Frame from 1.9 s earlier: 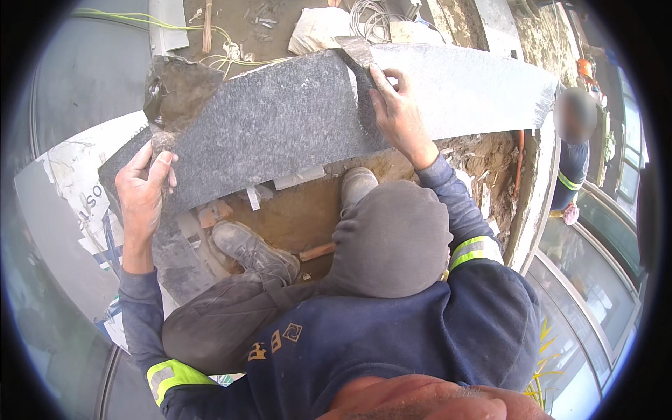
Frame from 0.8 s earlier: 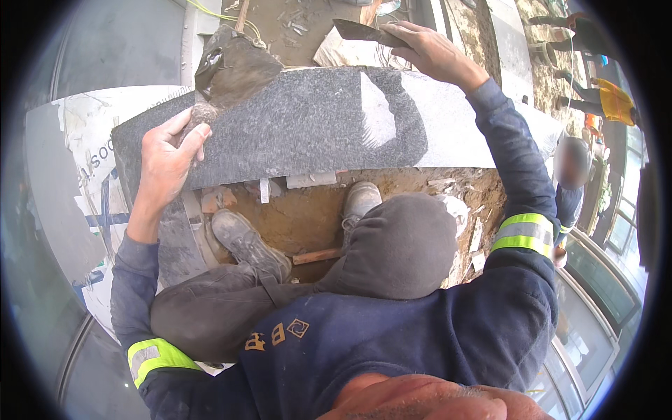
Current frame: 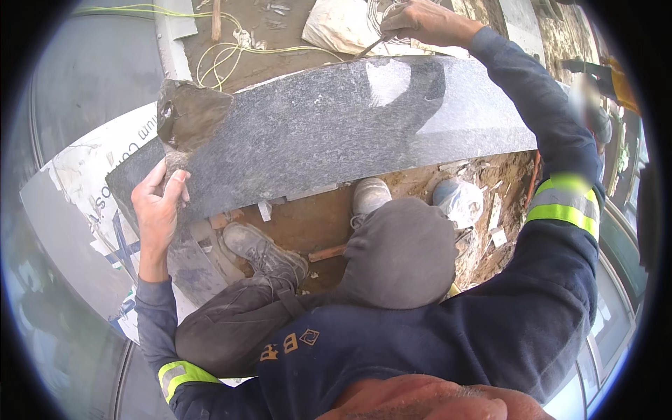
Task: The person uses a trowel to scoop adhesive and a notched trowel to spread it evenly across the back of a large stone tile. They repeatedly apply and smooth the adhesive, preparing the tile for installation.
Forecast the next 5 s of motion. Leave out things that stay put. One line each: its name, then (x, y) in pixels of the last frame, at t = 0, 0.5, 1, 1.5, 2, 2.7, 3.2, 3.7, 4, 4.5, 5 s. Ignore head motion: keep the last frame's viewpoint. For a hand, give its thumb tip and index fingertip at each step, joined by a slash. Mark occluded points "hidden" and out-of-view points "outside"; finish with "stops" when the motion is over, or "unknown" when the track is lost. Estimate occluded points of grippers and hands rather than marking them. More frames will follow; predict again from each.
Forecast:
wide scraper with adhesive: (187, 128) (196, 114) (194, 112) (192, 111) (187, 120) (184, 123) (184, 127) (184, 132) (184, 130) (182, 133) (179, 132)
narrow putty knife: (376, 43) (420, 42) (495, 29) (468, 80) (399, 63) (347, 113) (322, 95) (311, 103) (305, 96) (276, 102) (267, 121)
left hand: (180, 172)/(184, 162) (186, 163)/(191, 152) (183, 163)/(188, 151) (182, 169)/(184, 146) (179, 182)/(175, 155) (178, 184)/(175, 158) (180, 185)/(171, 158) (178, 191)/(170, 165) (177, 189)/(169, 162) (177, 186)/(175, 166) (175, 189)/(173, 168)
right hand: (399, 38)/(391, 38) (443, 43)/(430, 41) (507, 47)/(504, 27) (478, 88)/(474, 91) (408, 70)/(413, 70) (373, 133)/(365, 118) (342, 125)/(331, 95) (334, 130)/(317, 102) (323, 127)/(314, 96) (297, 134)/(287, 101) (290, 150)/(274, 121)

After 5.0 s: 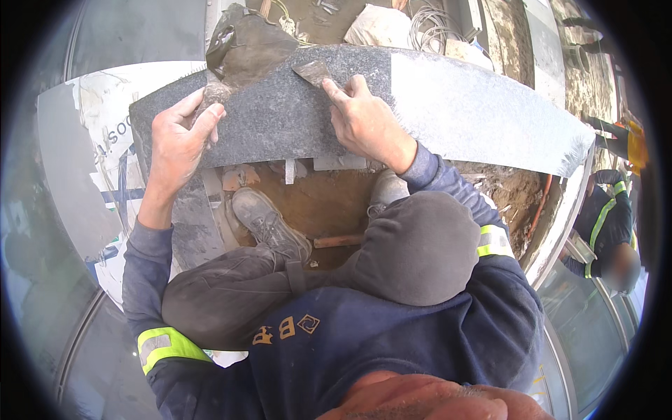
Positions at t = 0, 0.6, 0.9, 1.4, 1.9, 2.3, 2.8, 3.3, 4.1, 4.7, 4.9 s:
wide scraper with adhesive: (243, 56) (259, 66) (275, 88) (279, 94) (252, 68) (254, 72) (228, 61) (221, 58) (171, 52) (104, 82) (73, 159)
narrow putty knife: (322, 80) (371, 48) (322, 65) (340, 78) (381, 65) (373, 71) (343, 62) (326, 68) (378, 12) (470, 111) (487, 236)
left hand: (218, 108)/(221, 91) (237, 110)/(236, 94) (251, 117)/(242, 98) (253, 124)/(244, 115) (220, 107)/(212, 89) (222, 112)/(219, 94) (201, 107)/(192, 90) (199, 108)/(190, 88) (177, 79)/(166, 71) (103, 144)/(107, 136) (94, 211)/(97, 222)
right hand: (337, 112)/(329, 81) (393, 82)/(384, 49) (364, 87)/(342, 60) (383, 89)/(359, 75) (397, 93)/(391, 66) (386, 106)/(382, 76) (357, 99)/(356, 64) (338, 110)/(332, 77) (396, 33)/(388, 13) (470, 154)/(473, 139) (476, 279)/(477, 259)

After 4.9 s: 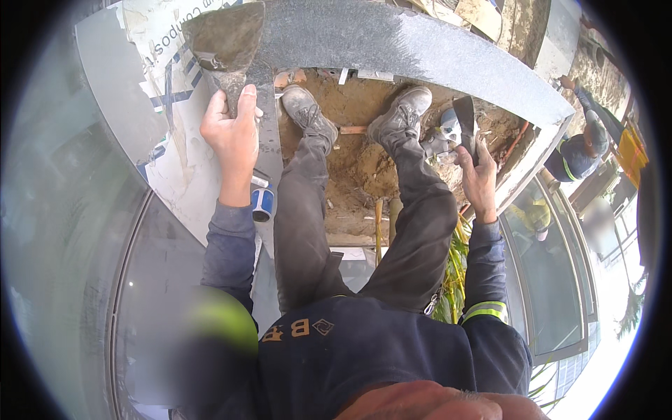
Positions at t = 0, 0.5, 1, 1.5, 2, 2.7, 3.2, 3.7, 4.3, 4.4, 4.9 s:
wide scraper with adhesive: (226, 50) (268, 56) (292, 49) (293, 47) (296, 41) (307, 36) (311, 36) (310, 38) (288, 37) (285, 35) (274, 37)
narrow putty knife: (467, 130) (483, 122) (472, 47) (428, 19) (392, 2) hidden hidden (455, 31) (398, 24) (392, 22) (374, 14)
left hand: (254, 87)/(251, 96) (307, 88)/(311, 97) (323, 72)/(329, 80) (318, 68)/(321, 78) (320, 63)/(322, 72) (327, 61)/(328, 72) (331, 62)/(331, 75) (330, 64)/(330, 76) (312, 60)/(313, 68) (309, 59)/(311, 66) (300, 58)/(302, 65)
right hand: (461, 147)/(462, 141) (487, 140)/(488, 127) (474, 53)/(466, 38) outside outside (444, 16)/(429, 14) (464, 22)/(454, 19) (455, 43)/(459, 36) (390, 37)/(398, 34) (381, 37)/(390, 32) (367, 31)/(382, 18)

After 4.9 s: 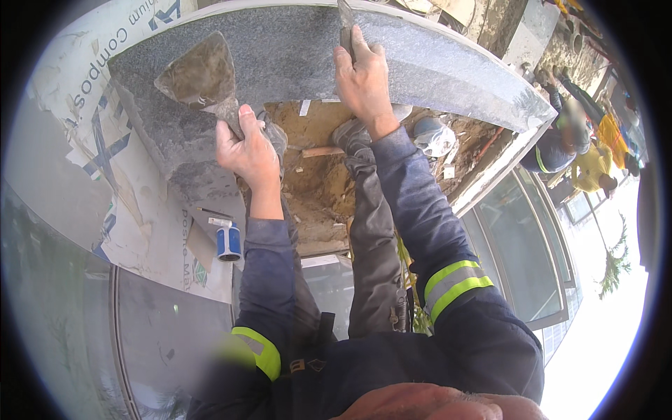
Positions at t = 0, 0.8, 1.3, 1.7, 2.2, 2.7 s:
narrow putty knife: (346, 25) (350, 33) (326, 35) (309, 35) (342, 38) (338, 53)
right hand: (336, 54)/(356, 31) (333, 67)/(351, 41) (314, 68)/(328, 41) (302, 69)/(313, 40) (330, 70)/(343, 43) (341, 83)/(348, 54)

